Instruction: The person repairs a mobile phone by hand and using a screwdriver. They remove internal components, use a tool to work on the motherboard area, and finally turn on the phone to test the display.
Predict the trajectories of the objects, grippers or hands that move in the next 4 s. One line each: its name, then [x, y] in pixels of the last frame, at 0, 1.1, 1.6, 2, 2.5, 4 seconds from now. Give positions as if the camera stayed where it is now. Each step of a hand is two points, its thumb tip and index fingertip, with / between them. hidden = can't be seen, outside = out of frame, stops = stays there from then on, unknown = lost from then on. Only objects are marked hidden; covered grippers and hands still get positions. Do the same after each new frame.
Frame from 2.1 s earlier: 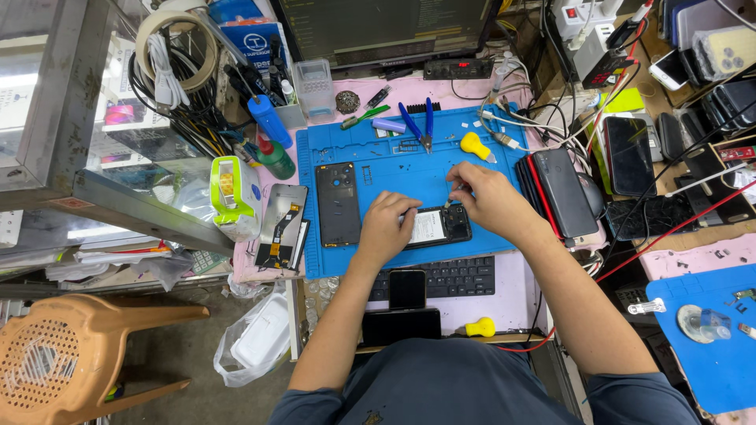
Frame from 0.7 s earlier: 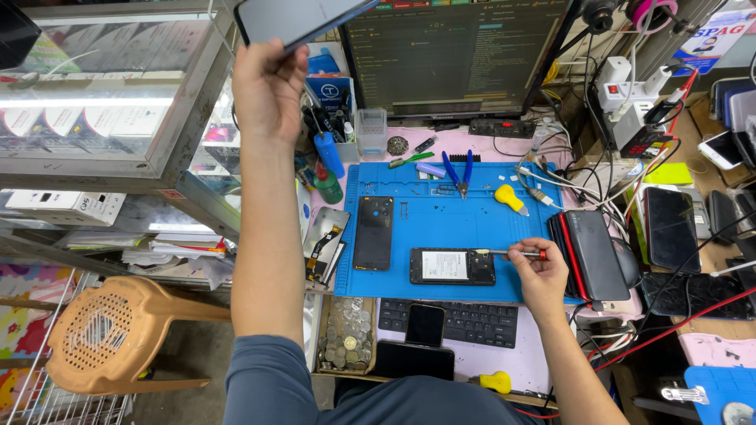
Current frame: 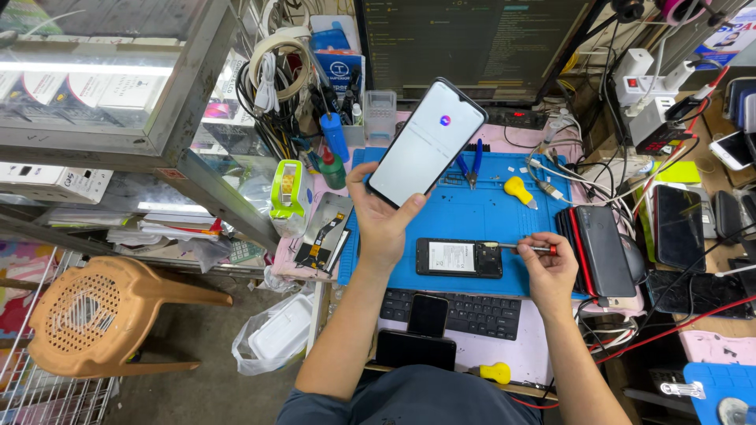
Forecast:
light blue smartphone: [426, 143] [393, 190] [391, 187] [422, 179] [428, 176] [431, 192]
left hand: [420, 197]/[378, 166] [401, 194]/[415, 216] [396, 191]/[414, 207] [407, 192]/[415, 190] [413, 194]/[418, 183] [421, 204]/[406, 192]

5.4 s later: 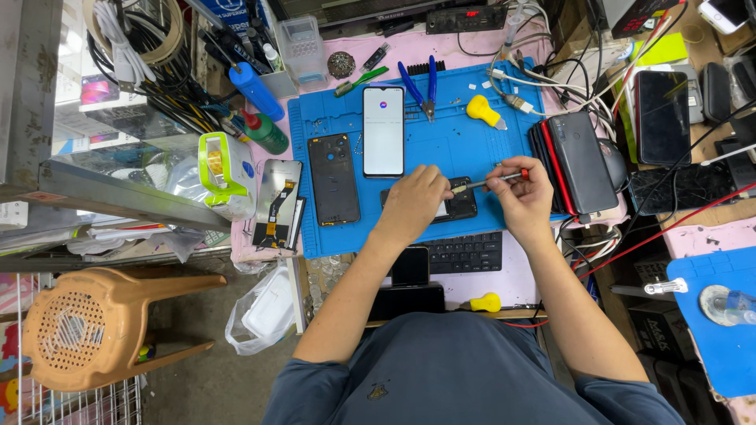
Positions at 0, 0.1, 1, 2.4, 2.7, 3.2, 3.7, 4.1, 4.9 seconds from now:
small screwdriver with red cap: [489, 181] [486, 182] [467, 161] [471, 158] [469, 162] [464, 163] [461, 161] [448, 158] [453, 170]
left hand: [452, 196]/[441, 192] [450, 196]/[439, 192] [427, 186]/[448, 176] [447, 179]/[444, 174] [434, 185]/[446, 176] [433, 177]/[448, 172] [429, 178]/[447, 171] [453, 171]/[443, 137] [452, 309]/[456, 290]
right hand: [490, 181]/[503, 164] [488, 184]/[500, 165] [462, 165]/[456, 143] [468, 160]/[474, 142] [466, 167]/[467, 149] [462, 167]/[461, 152] [457, 165]/[459, 149] [442, 167]/[454, 151] [444, 161]/[456, 154]

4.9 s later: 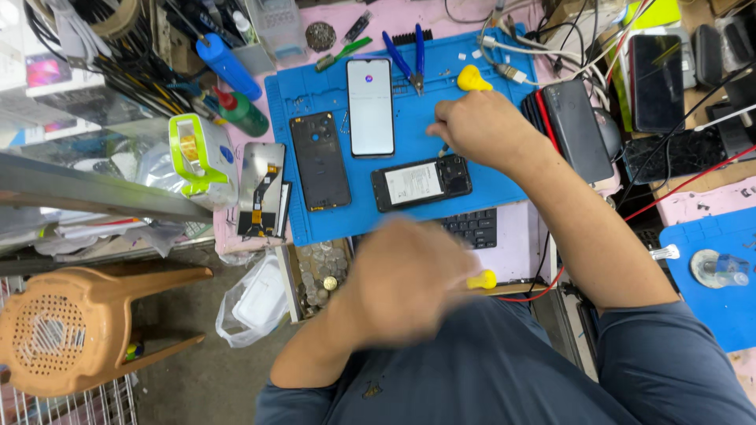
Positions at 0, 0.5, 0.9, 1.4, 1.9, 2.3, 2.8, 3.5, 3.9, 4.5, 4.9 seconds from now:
light blue smartphone: [371, 106] [371, 106] [370, 93] [386, 61] [405, 2] outside outside stops
small screwdriver with red cap: [448, 145] [464, 134] [479, 125] [487, 130] [487, 119] [487, 109] [487, 97] stops
left hand: [455, 292]/[460, 273] [501, 372]/[528, 370] [394, 124]/[339, 82] [400, 85]/[346, 23] [380, 30]/outside [375, 35]/outside [404, 50]/outside [410, 58]/outside stops
right hand: [438, 137]/[450, 128] [438, 149]/[439, 132] [481, 126]/[478, 118] [481, 139]/[477, 124] [435, 14]/outside [421, 63]/outside [437, 58]/outside [430, 57]/outside [445, 63]/outside [428, 48]/outside [459, 34]/outside

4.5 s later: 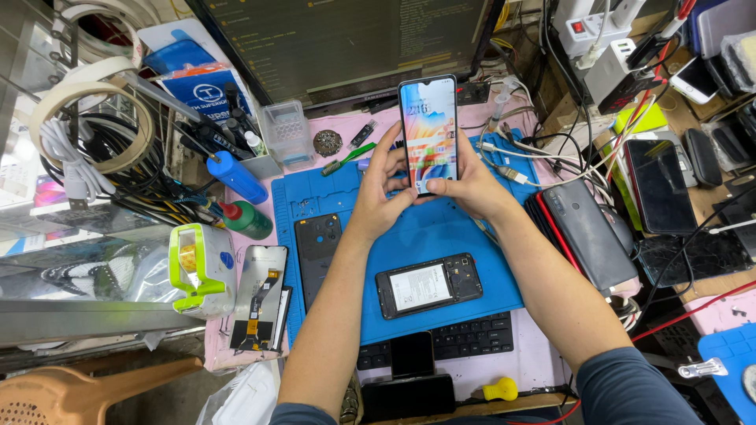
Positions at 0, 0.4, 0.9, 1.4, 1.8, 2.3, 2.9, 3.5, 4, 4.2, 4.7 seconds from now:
right hand: [427, 183]/[430, 120] [456, 172]/[434, 121] [428, 188]/[433, 124] [441, 172]/[435, 121] [443, 174]/[433, 121] [447, 182]/[434, 121] [429, 174]/[430, 126] [456, 170]/[434, 122] [456, 171]/[433, 121] [455, 170]/[434, 120] [449, 167]/[433, 123]

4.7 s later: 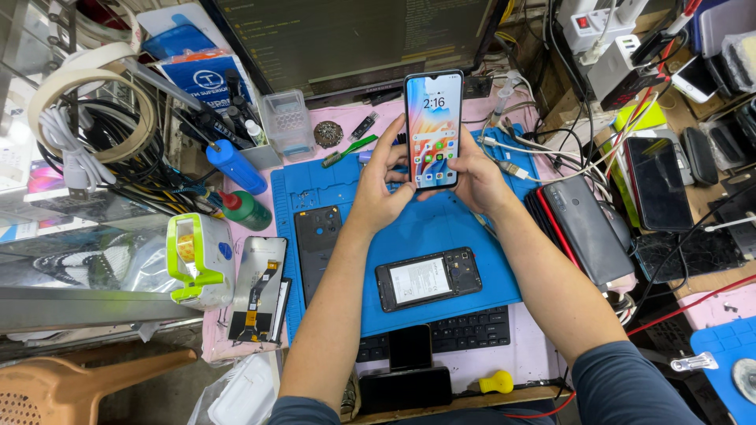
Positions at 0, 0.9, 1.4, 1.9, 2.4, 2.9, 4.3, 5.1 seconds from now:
left hand: [412, 185]/[399, 116] [427, 194]/[427, 150] [434, 194]/[437, 150] [436, 193]/[435, 142] [416, 179]/[399, 122] [412, 175]/[396, 122] [406, 169]/[404, 155] [415, 176]/[412, 133]
right hand: [453, 161]/[437, 117] [456, 163]/[437, 123] [454, 166]/[434, 121] [453, 169]/[435, 123] [441, 182]/[434, 116] [431, 188]/[429, 119] [456, 187]/[436, 119] [452, 190]/[429, 118]

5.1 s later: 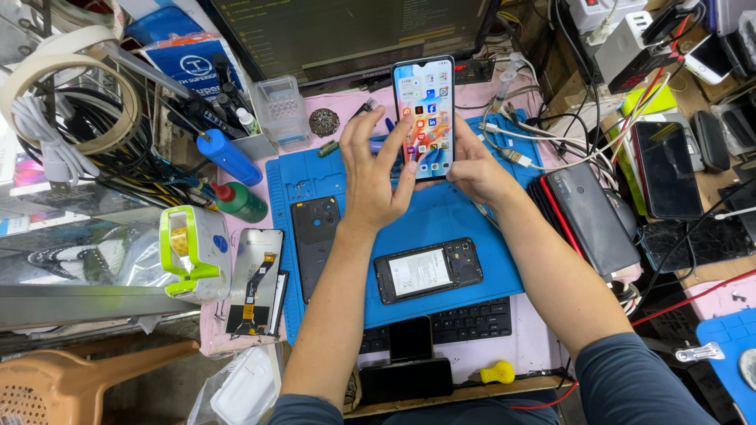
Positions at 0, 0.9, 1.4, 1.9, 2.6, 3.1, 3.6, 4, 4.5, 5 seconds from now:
light blue smartphone: [424, 118] [411, 131] [411, 130] [411, 130] [413, 127] [414, 123] [414, 124] [412, 126] [403, 138] [402, 138]
left hand: [414, 163]/[411, 119] [411, 158]/[403, 115] [414, 161]/[412, 124] [411, 165]/[416, 131] [407, 161]/[408, 138] [397, 162]/[394, 151] [404, 162]/[403, 133] [403, 163]/[401, 132] [403, 155]/[400, 116] [393, 150]/[376, 107]
right hand: [452, 178]/[429, 103] [450, 185]/[415, 120] [449, 184]/[416, 120] [448, 183]/[418, 117] [449, 182]/[421, 117] [446, 179]/[423, 110] [447, 180]/[422, 111] [446, 180]/[417, 118] [441, 189]/[409, 129] [439, 188]/[409, 129]

